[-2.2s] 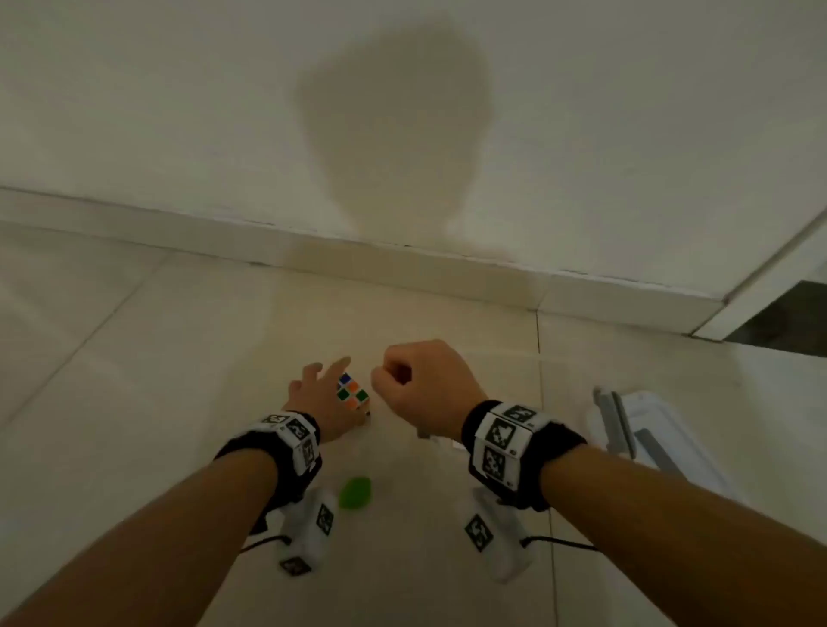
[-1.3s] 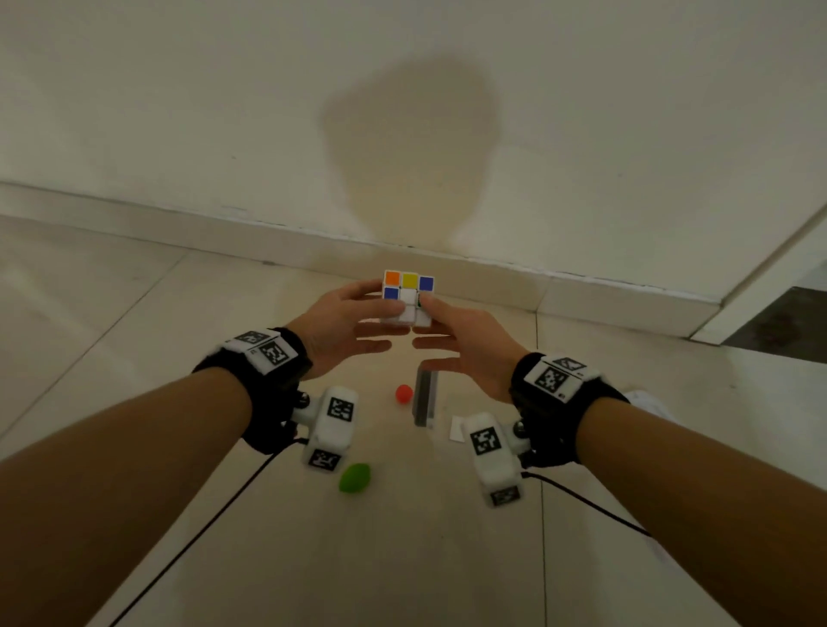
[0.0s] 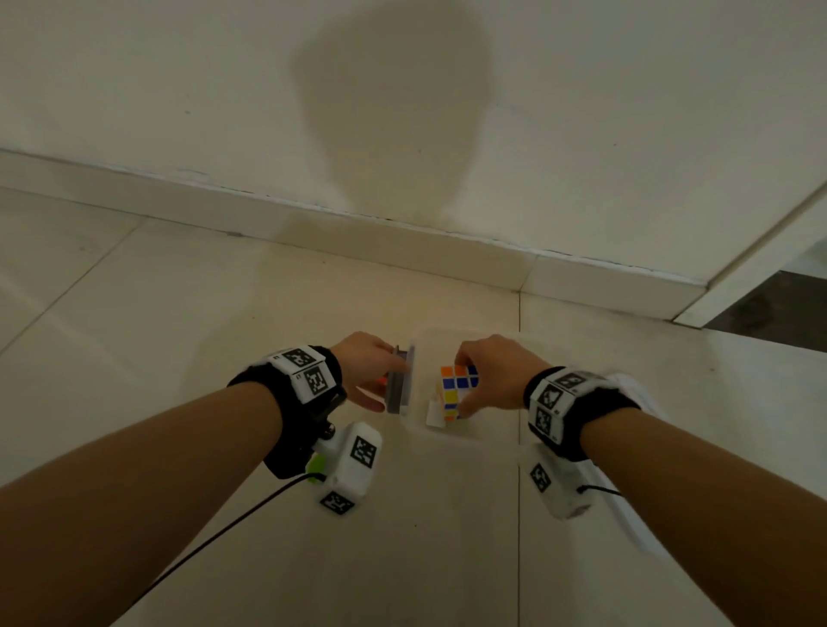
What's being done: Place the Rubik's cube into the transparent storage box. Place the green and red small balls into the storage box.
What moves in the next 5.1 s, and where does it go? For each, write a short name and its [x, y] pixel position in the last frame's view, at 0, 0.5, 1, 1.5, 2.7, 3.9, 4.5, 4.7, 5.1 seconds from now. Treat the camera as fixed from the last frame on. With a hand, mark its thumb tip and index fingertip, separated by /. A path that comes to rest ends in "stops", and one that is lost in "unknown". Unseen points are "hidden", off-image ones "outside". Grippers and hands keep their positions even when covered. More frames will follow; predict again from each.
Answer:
Rubik's cube: [457, 392] [439, 386] stops
small green ball: [315, 464] [315, 464] [323, 466] [350, 539] hidden [464, 425] [473, 439] stops
small red ball: [385, 381] [385, 381] [385, 381] [385, 381] [385, 381] [385, 381] [372, 337] [393, 289] [457, 353]
left hand: [410, 366]/[406, 367] [412, 365]/[409, 370] [345, 442]/[314, 436] [372, 475]/[331, 461] [402, 322]/[392, 332] [372, 355]/[367, 359] [385, 340]/[367, 334] [408, 292]/[387, 290] [432, 357]/[410, 314]
right hand: [457, 415]/[460, 374] [439, 396]/[445, 364] [460, 322]/[473, 341] [427, 319]/[438, 337] [375, 344]/[386, 334] [456, 424]/[474, 424] [459, 337]/[472, 358] [430, 281]/[430, 297] [450, 345]/[452, 344]

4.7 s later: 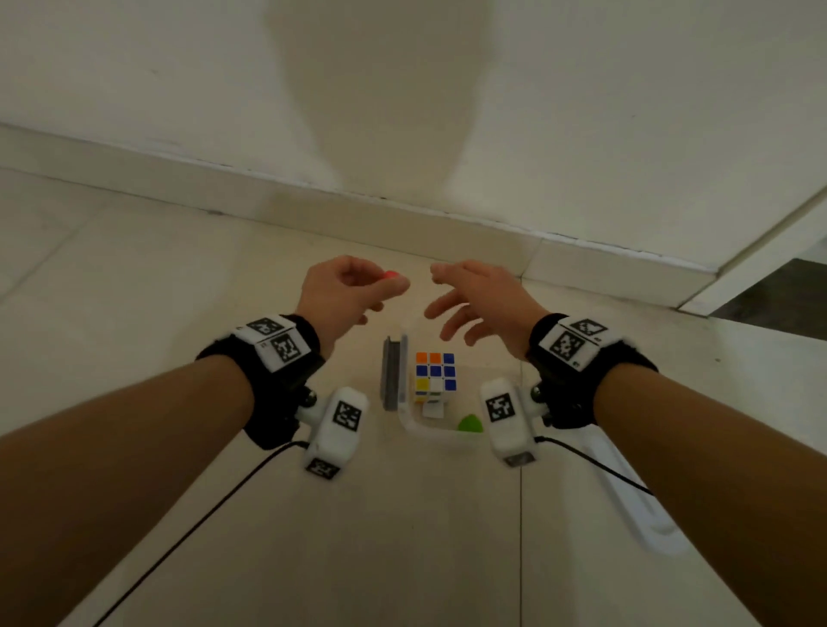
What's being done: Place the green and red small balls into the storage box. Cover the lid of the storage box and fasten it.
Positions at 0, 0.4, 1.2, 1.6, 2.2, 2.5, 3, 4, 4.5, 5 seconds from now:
small red ball: [392, 277] [459, 346] [439, 435] [439, 435] [439, 435] [439, 435] [439, 435] hidden hidden hidden
white lid with gray handle: [636, 481] [636, 481] [636, 481] [636, 481] [647, 446] [666, 411] [560, 322] [511, 380] [502, 372] [487, 366]
left hand: [408, 281]/[384, 278] [433, 351]/[409, 304] [421, 346]/[418, 332] [423, 341]/[415, 331] [425, 338]/[424, 333] [425, 337]/[428, 334] [409, 310]/[418, 343] [432, 348]/[422, 359] [419, 344]/[400, 349] [398, 334]/[386, 333]
right hand: [432, 269]/[431, 285] [453, 338]/[454, 337] [477, 397]/[477, 393] [579, 294]/[580, 312] [644, 444]/[652, 435] [646, 408]/[665, 401] [543, 331]/[547, 297] [509, 380]/[498, 356] [529, 334]/[524, 330] [557, 369]/[571, 384]

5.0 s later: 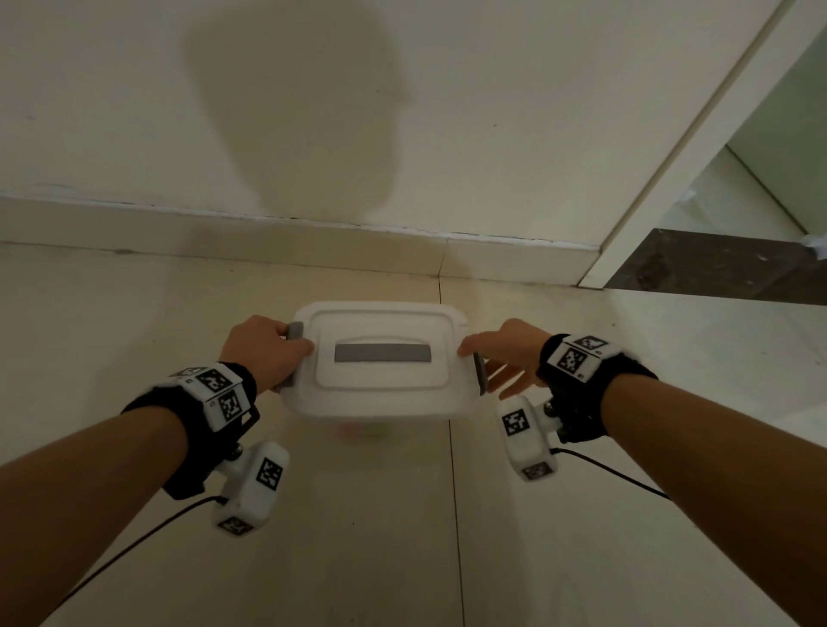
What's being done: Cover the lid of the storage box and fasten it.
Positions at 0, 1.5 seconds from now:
white lid with gray handle: [382, 356] [396, 229]
transparent storage box: [382, 408] [400, 255]
left hand: [310, 342]/[301, 344] [314, 248]/[320, 246]
right hand: [459, 351]/[477, 363] [463, 256]/[466, 268]

